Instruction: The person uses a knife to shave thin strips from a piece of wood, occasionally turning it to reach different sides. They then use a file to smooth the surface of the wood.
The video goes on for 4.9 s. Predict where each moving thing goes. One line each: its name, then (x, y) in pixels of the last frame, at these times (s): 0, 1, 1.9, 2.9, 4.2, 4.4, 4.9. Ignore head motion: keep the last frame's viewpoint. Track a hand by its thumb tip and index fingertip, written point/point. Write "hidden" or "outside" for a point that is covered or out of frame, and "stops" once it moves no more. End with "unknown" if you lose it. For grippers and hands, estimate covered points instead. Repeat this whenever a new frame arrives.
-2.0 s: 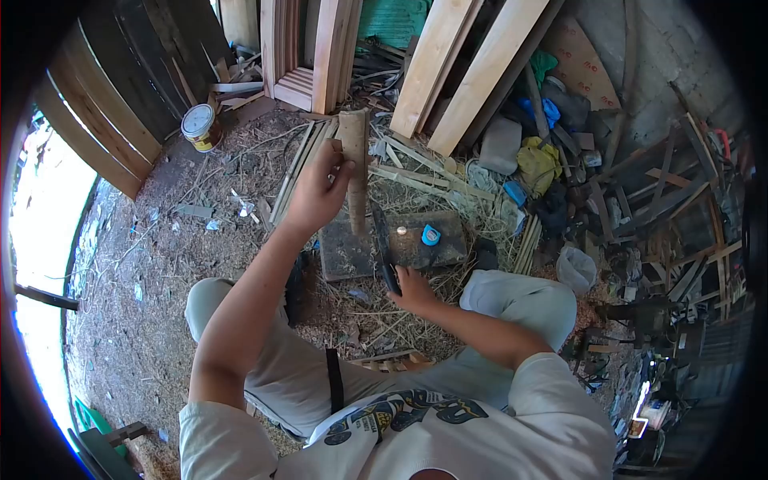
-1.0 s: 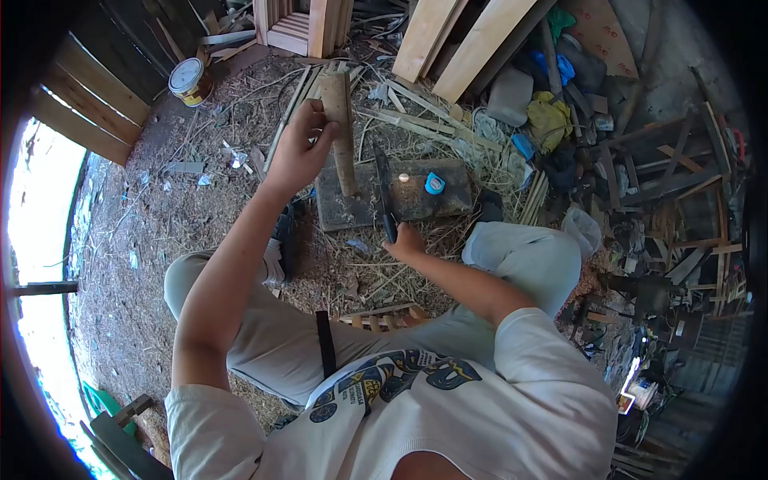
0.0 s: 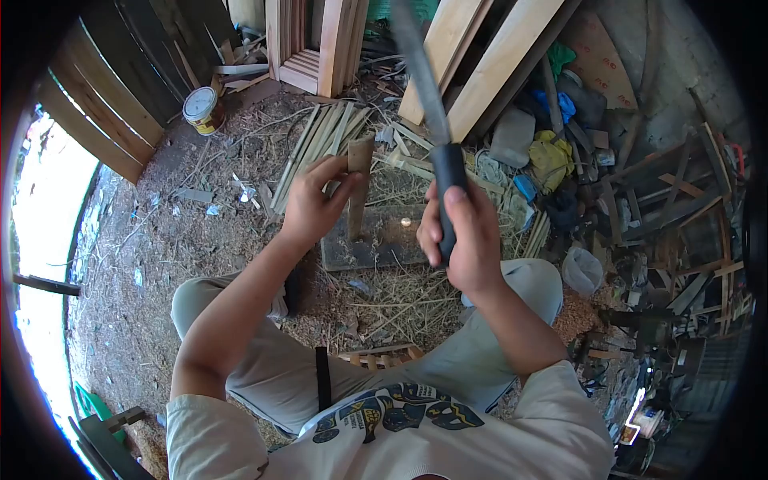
wide bamboo piece: (359, 186) (363, 183) (363, 188) (380, 174) (524, 266) (548, 291) (584, 301)
large black-handled knife: (437, 126) (391, 162) (382, 167) (394, 157) (641, 308) (647, 339) (643, 372)
left hand: (355, 178)/(350, 172) (358, 180)/(353, 177) (358, 182)/(352, 180) (352, 212)/(337, 219) (532, 246)/(521, 232) (563, 268)/(556, 256) (608, 275)/(598, 266)
right hand: (450, 187)/(430, 198) (417, 235)/(404, 242) (404, 245)/(401, 244) (407, 234)/(400, 230) (619, 364)/(602, 344) (619, 388)/(606, 371) (611, 420)/(600, 403)

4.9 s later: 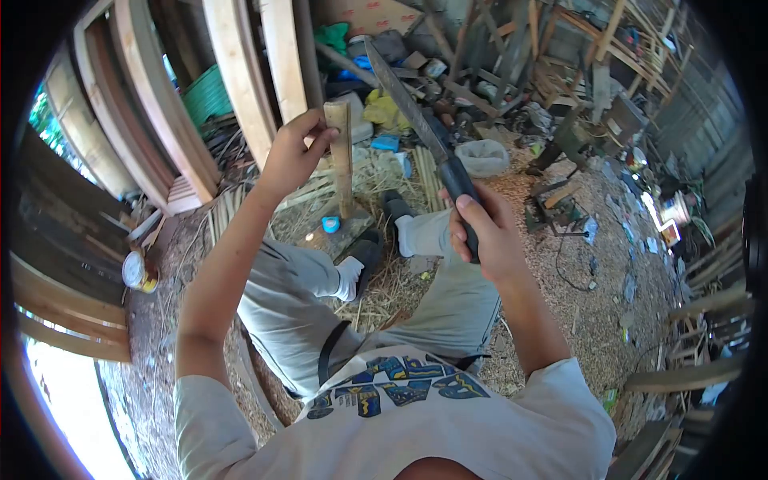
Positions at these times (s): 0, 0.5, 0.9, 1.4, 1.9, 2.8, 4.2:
wide bamboo piece: (342, 158) (430, 159) (442, 151) (506, 184) (568, 261) (572, 305) (577, 331)
large black-handled knife: (432, 142) (524, 171) (540, 159) (574, 187) (618, 269) (613, 325) (589, 333)
left hand: (334, 131)/(323, 135) (427, 126)/(431, 120) (430, 110)/(432, 108) (509, 162)/(509, 160) (571, 249)/(571, 246) (574, 298)/(578, 296) (579, 321)/(590, 321)
right hand: (461, 196)/(441, 198) (535, 226)/(521, 222) (549, 201)/(536, 200) (580, 231)/(573, 233) (610, 296)/(601, 299) (606, 340)/(593, 341) (560, 349)/(559, 351)

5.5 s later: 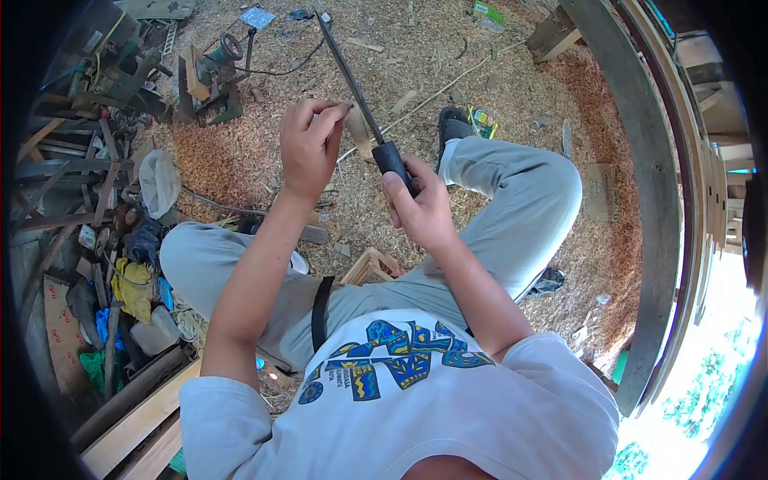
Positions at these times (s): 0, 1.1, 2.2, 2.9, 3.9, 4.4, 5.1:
wide bamboo piece: (359, 130) (355, 134) (309, 156) (179, 206) (141, 362) (211, 452) outside
large black-handled knife: (366, 114) (363, 121) (339, 149) (251, 181) (164, 319) (216, 401) (273, 452)
thin bamboo strip: hidden hidden (331, 125) (221, 137) (126, 319) (190, 407) (253, 461)
left hand: (342, 117)/(346, 108) (338, 118)/(344, 108) (300, 139)/(292, 131) (167, 184)/(149, 174) (122, 370)/(113, 362) (192, 453)/(187, 453) outside
right hand: (384, 179)/(384, 169) (380, 180)/(384, 177) (352, 190)/(367, 193) (281, 224)/(298, 229) (189, 327)/(206, 315) (239, 401)/(248, 386) (288, 451)/(296, 439)

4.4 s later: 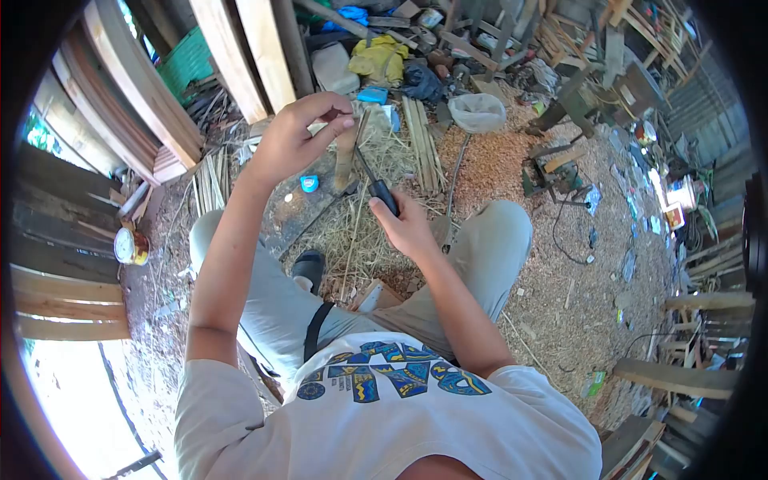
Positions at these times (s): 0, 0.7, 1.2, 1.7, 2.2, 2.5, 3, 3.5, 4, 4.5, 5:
wide bamboo piece: (344, 151) (210, 187) (209, 182) (208, 189) (203, 198) (199, 195) (204, 203) (230, 192) (213, 186) (221, 185) (210, 192)
large black-handled knife: (366, 168) (247, 195) (247, 195) (256, 202) (242, 209) (237, 206) (242, 208) (247, 199) (234, 191) (245, 195) (239, 199)
thin bamboo strip: (361, 132) (233, 164) (235, 165) (248, 175) (233, 194) (226, 193) (238, 207) (228, 191) (218, 174) (232, 174) (226, 187)
left hand: (348, 123)/(347, 114) (198, 156)/(199, 161) (198, 162)/(195, 137) (197, 169)/(196, 140) (185, 191)/(191, 161) (184, 188)/(189, 156) (184, 198)/(183, 166) (153, 224)/(156, 196) (204, 199)/(195, 189) (221, 199)/(215, 187) (204, 203)/(190, 181)
right hand: (372, 200)/(376, 210) (253, 218)/(263, 230) (252, 217)/(267, 229) (259, 225)/(275, 235) (256, 229)/(273, 246) (249, 236)/(267, 248) (260, 239)/(275, 249) (256, 226)/(269, 234) (247, 221)/(261, 231) (254, 220)/(267, 229) (253, 227)/(266, 234)

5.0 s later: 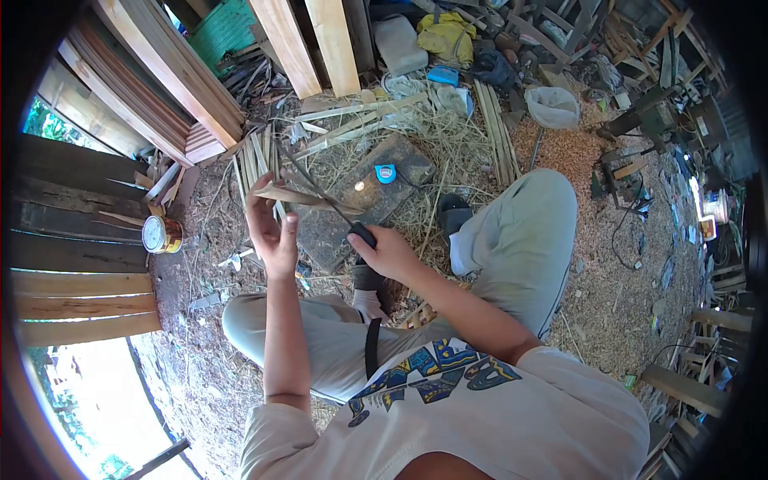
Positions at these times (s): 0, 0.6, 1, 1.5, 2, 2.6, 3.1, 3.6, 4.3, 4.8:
wide bamboo piece: (300, 198) (287, 196) (309, 185) (305, 199) (290, 200) (303, 191) (308, 188) (325, 188) (323, 175) (300, 185)
large black-handled knife: (326, 199) (321, 194) (336, 195) (334, 196) (331, 207) (338, 203) (345, 206) (352, 210) (351, 204) (344, 203)
thin bamboo strip: (307, 184) (292, 159) (325, 175) (316, 202) (264, 230) (236, 236) (239, 225) (252, 240) (234, 219) (171, 244)
left hand: (295, 216)/(263, 180) (291, 212)/(261, 180) (301, 194)/(293, 181) (304, 205)/(260, 173) (298, 206)/(275, 179) (299, 196)/(293, 190) (308, 204)/(273, 164) (314, 216)/(274, 163) (308, 199)/(277, 167) (304, 197)/(282, 166)
right hand: (350, 238)/(360, 243) (348, 238)/(358, 242) (353, 228)/(363, 237) (354, 233)/(364, 241) (347, 238)/(359, 245) (350, 229)/(363, 239) (350, 224)/(365, 238) (355, 225)/(370, 238) (355, 219)/(372, 236) (348, 219)/(364, 235)

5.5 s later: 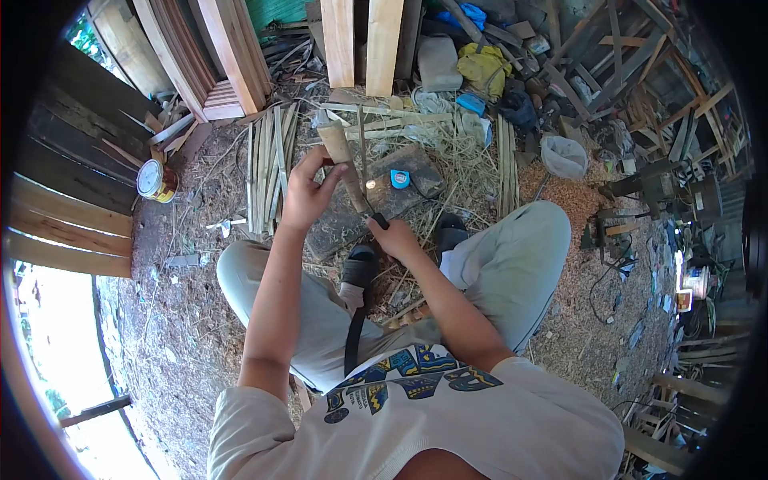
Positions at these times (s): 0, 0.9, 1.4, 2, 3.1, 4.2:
wide bamboo piece: (343, 163) (325, 169) (309, 176) (308, 176) (365, 157) (356, 162)
large black-handled knife: (367, 206) (372, 227) (377, 240) (384, 236) (489, 199) (442, 195)
thin bamboo strip: (362, 150) (361, 157) (370, 281) (370, 281) (499, 217) (490, 216)
left hand: (345, 168)/(340, 159) (325, 173)/(320, 164) (308, 177)/(302, 172) (303, 173)/(297, 174) (363, 157)/(358, 155) (351, 158)/(343, 158)
right hand: (370, 224)/(384, 241) (378, 258)/(383, 263) (387, 267)/(392, 273) (398, 246)/(397, 262) (511, 222)/(485, 234) (446, 221)/(436, 242)

